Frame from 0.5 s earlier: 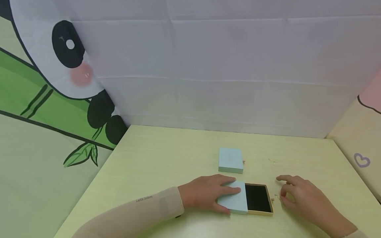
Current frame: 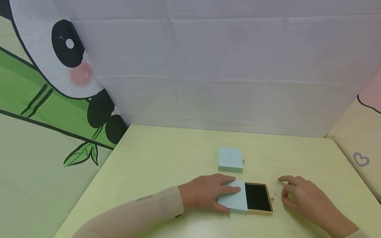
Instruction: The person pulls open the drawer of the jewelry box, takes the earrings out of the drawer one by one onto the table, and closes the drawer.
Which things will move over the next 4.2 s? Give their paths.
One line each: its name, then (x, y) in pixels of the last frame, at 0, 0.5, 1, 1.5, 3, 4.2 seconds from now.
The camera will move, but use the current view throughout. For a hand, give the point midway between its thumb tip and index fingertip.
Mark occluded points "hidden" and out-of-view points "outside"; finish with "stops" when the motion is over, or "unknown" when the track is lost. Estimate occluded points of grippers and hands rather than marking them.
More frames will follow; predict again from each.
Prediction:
black-lined jewelry box drawer: (258, 198) (258, 198) (258, 198) (258, 198) (258, 198) (250, 197)
right hand: (278, 200) (278, 200) (278, 200) (275, 199) (266, 202) (251, 200)

